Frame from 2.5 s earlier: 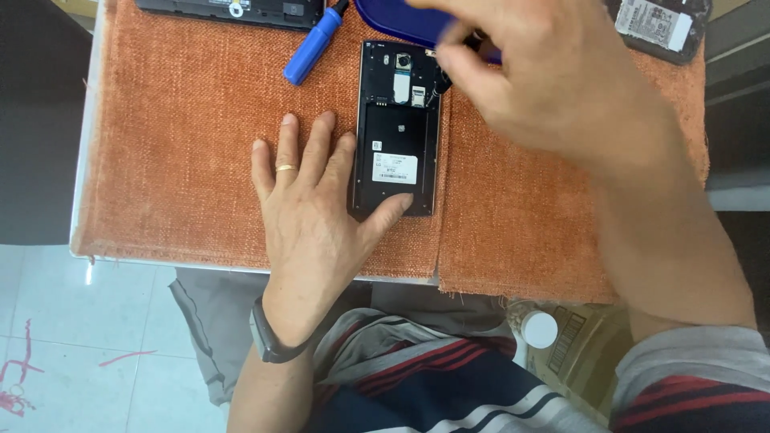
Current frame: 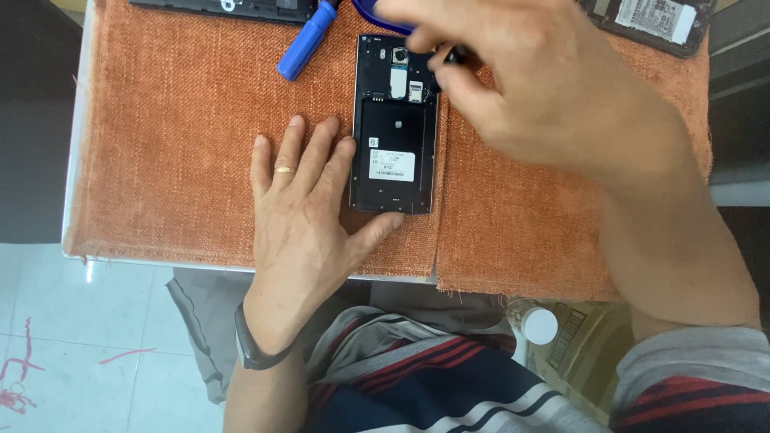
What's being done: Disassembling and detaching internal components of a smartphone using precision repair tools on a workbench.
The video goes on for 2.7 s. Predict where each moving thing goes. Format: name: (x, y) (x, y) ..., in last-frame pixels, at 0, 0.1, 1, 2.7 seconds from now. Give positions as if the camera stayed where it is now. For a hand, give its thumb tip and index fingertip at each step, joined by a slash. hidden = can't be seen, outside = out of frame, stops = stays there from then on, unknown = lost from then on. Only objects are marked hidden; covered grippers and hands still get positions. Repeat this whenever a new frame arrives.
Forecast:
left hand: (398, 214)/(349, 143) (399, 215)/(350, 141) (415, 226)/(378, 144) (418, 230)/(384, 155)
right hand: (451, 52)/(388, 7) (432, 46)/(393, 17) (449, 37)/(412, 7) (461, 63)/(398, 20)

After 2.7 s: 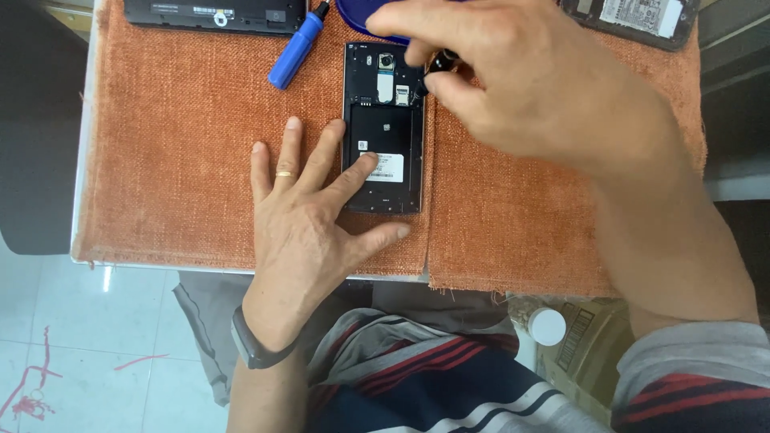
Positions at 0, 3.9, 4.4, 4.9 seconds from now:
left hand: (409, 229)/(374, 157) (390, 215)/(365, 166) stops
right hand: (438, 65)/(374, 27) (428, 37)/(389, 7) (417, 52)/(383, 28) (431, 56)/(368, 16)

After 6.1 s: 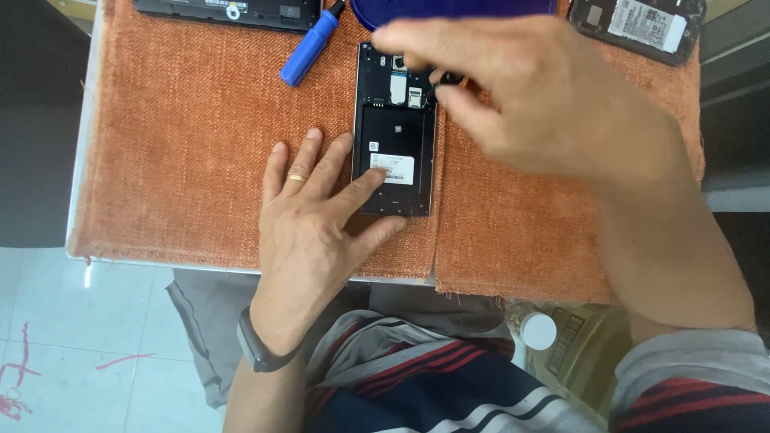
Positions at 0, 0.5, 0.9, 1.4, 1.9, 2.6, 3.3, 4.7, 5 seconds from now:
right hand: (440, 71)/(391, 34) (441, 52)/(406, 26) (437, 76)/(387, 37) (440, 45)/(409, 16) (434, 63)/(401, 32) (443, 55)/(410, 28) (453, 66)/(406, 29) (428, 49)/(419, 21) (433, 54)/(399, 15)

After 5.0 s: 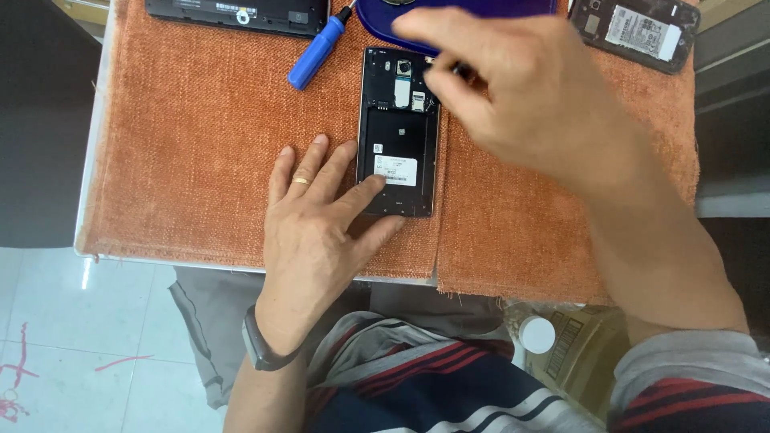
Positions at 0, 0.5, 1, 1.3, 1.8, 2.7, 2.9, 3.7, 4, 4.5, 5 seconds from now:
right hand: (436, 60)/(404, 23) (449, 69)/(402, 34) (439, 55)/(424, 31) (441, 57)/(421, 31) (443, 73)/(396, 43) (446, 72)/(400, 24) (444, 50)/(416, 14) (445, 65)/(442, 64) (449, 67)/(403, 33) (453, 59)/(444, 56) (441, 65)/(416, 15)

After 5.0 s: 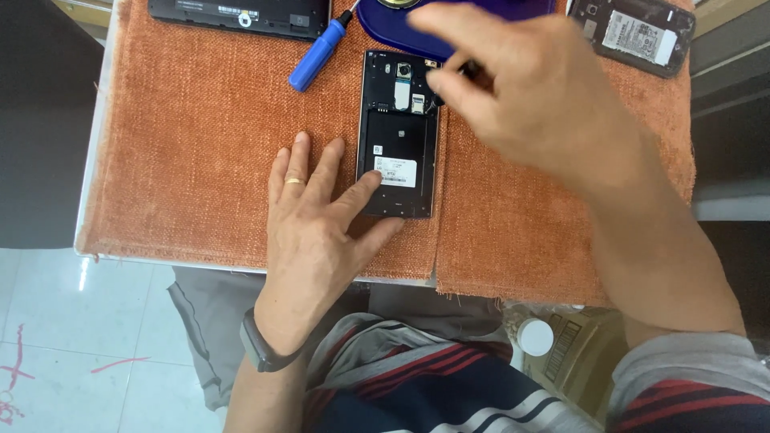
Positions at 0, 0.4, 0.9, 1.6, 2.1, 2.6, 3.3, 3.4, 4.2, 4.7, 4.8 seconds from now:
right hand: (440, 69)/(416, 19) (449, 69)/(409, 17) (438, 70)/outside (439, 60)/(435, 39) (447, 74)/(412, 53) (441, 61)/(419, 34) (450, 72)/(403, 46) (435, 67)/(420, 43) (444, 64)/(415, 51) (439, 66)/(411, 39) (434, 57)/(422, 32)

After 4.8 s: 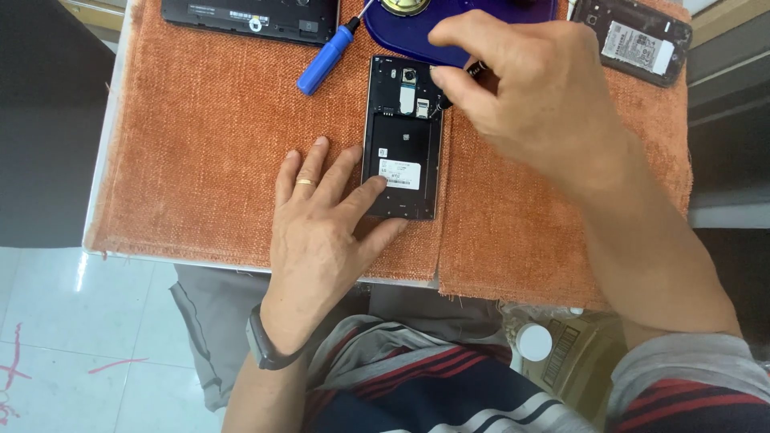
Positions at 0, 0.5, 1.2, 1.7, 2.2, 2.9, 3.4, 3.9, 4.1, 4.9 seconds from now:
right hand: (441, 63)/(430, 39) (452, 74)/(407, 51) (444, 75)/(420, 42) (465, 88)/(424, 73) (447, 62)/(431, 49) (455, 74)/(420, 42) (459, 61)/(435, 15) (461, 71)/(430, 24) (451, 63)/(434, 32) (442, 68)/(426, 39)

